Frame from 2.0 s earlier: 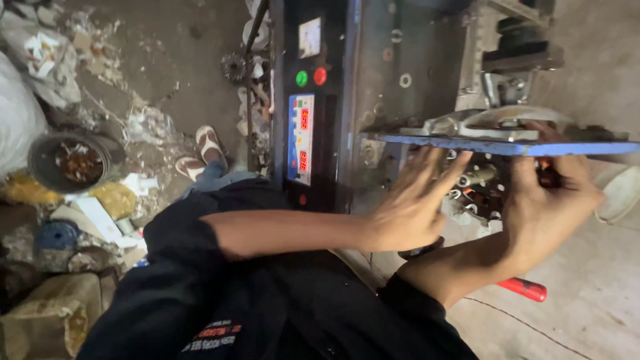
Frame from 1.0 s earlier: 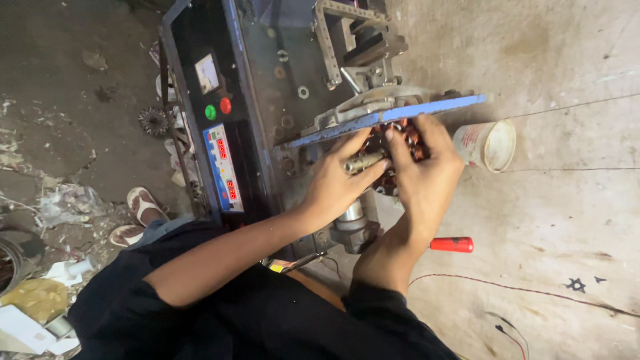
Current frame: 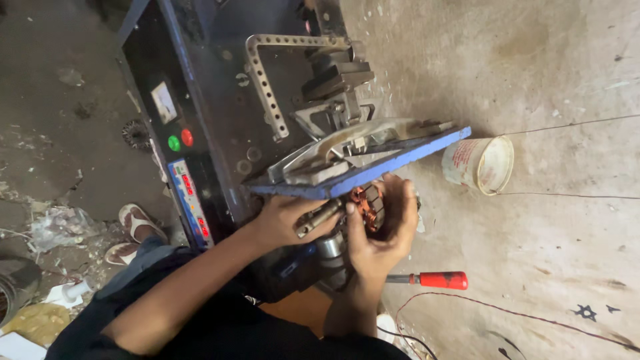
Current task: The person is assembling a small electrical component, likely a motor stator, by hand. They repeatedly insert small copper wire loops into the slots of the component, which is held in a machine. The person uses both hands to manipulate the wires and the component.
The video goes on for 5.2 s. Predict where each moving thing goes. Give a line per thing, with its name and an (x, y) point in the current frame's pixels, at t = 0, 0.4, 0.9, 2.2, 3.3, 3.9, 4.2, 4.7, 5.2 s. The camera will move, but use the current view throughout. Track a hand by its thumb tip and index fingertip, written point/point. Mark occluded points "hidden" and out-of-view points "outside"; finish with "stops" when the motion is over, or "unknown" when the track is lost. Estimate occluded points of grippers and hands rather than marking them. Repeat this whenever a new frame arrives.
copper-wound motor stator with shaft: (364, 205) (356, 207) (357, 203) (380, 188) (378, 187) (367, 197) (366, 196) (360, 195) (362, 186)
left hand: (338, 220)/(335, 192) (334, 227)/(346, 200) (336, 222)/(346, 195) (353, 218)/(332, 149) (334, 225)/(321, 165) (182, 161)/(172, 143) (173, 155)/(175, 142) (216, 170)/(228, 166) (312, 178)/(335, 164)
right hand: (352, 206)/(407, 184) (350, 210)/(403, 184) (351, 196)/(360, 182) (383, 171)/(407, 146) (381, 162)/(393, 149) (363, 171)/(376, 142) stops

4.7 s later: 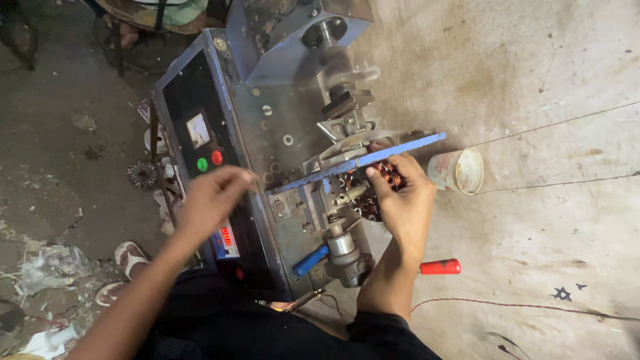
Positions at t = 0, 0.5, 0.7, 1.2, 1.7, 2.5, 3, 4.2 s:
left hand: (248, 180)/(255, 179) (326, 187)/(342, 178) (341, 175)/(353, 167) (327, 177)/(350, 159) (338, 170)/(348, 160) (328, 178)/(351, 163) (319, 183)/(344, 165) (323, 179)/(346, 165)

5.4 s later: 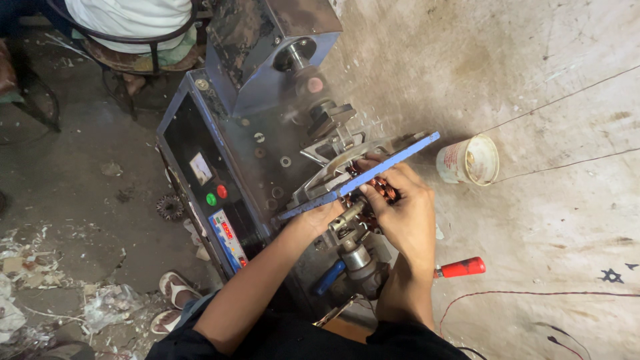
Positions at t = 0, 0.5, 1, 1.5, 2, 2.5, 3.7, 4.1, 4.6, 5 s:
copper-wound motor stator with shaft: (368, 202) (369, 201) (368, 200) (367, 201) (366, 201) (368, 200) (377, 178) (378, 179) (371, 197) (370, 199)
left hand: (325, 199)/(351, 175) (350, 192)/(354, 176) (322, 202)/(352, 174) (322, 202)/(351, 176) (325, 199)/(352, 175) (330, 196)/(348, 171) (356, 169)/(362, 161) (340, 177)/(363, 155) (347, 186)/(355, 174) (324, 198)/(353, 173)
right hand: (362, 188)/(363, 160) (362, 187)/(364, 161) (361, 188)/(363, 161) (362, 188)/(362, 161) (361, 188)/(362, 160) (362, 187)/(362, 160) (370, 165)/(372, 143) (373, 167)/(379, 144) (364, 186)/(363, 160) (361, 187)/(361, 160)

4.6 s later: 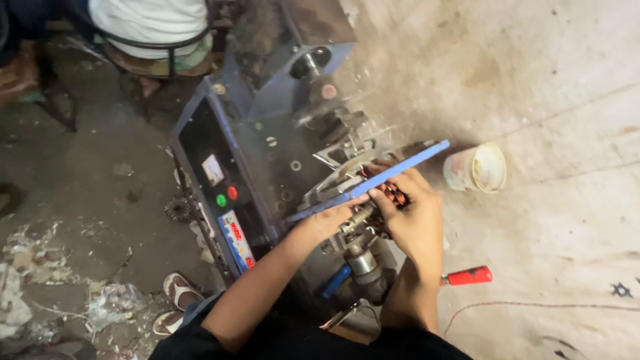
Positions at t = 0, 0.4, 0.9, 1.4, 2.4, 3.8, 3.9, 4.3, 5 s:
left hand: (355, 192)/(363, 182) (332, 203)/(362, 180) (332, 204)/(357, 183) (342, 195)/(367, 181) (332, 204)/(361, 181) (332, 205)/(360, 180) (327, 207)/(358, 179) (332, 200)/(356, 180) (426, 340)/(436, 310)

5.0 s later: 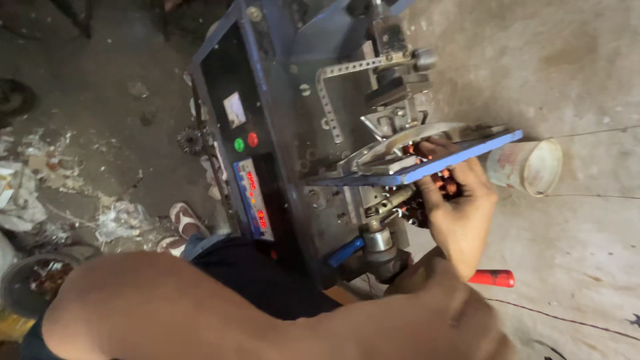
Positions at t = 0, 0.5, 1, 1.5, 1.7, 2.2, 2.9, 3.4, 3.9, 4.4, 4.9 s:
copper-wound motor stator with shaft: (424, 192) (419, 189) (419, 189) (416, 192) (414, 188) (414, 190) (410, 189) (414, 194) (415, 203) (411, 202) (409, 202)
perforated L-shaped metal winding arm: (323, 75) (323, 75) (374, 59) (432, 72) stops
small white insulation strip: hidden hidden hidden hidden hidden hidden hidden hidden (451, 181) (438, 162) (427, 163)
left hand: (452, 350)/(472, 324) (490, 90)/(496, 48) outside/(377, 19) (358, 215)/(365, 192) (385, 203)/(384, 156) (407, 199)/(403, 168) (398, 205)/(390, 167) (397, 208)/(398, 165) (392, 215)/(406, 176) stops
right hand: (419, 176)/(427, 147) (414, 174)/(424, 148) (416, 176)/(427, 145) (416, 175)/(427, 147) (418, 174)/(429, 147) (418, 175)/(438, 152) (409, 179)/(435, 157) (415, 182)/(435, 164) (448, 182)/(445, 180) (443, 172)/(454, 167) (431, 167)/(440, 159)

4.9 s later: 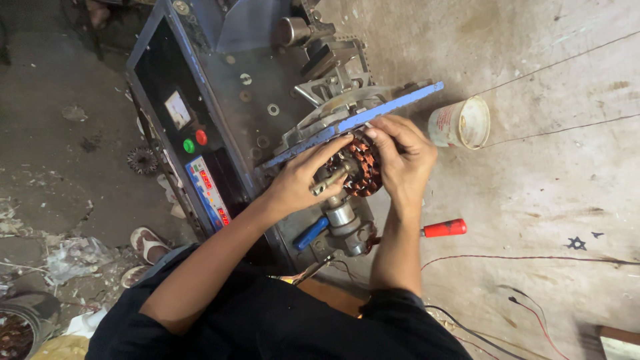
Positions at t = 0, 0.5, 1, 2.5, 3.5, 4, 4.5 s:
right hand: (372, 129)/(378, 119) (374, 125)/(382, 121) (367, 128)/(376, 122) (368, 125)/(377, 120) (362, 122)/(368, 116) (366, 122)/(364, 105) (366, 120)/(365, 107)

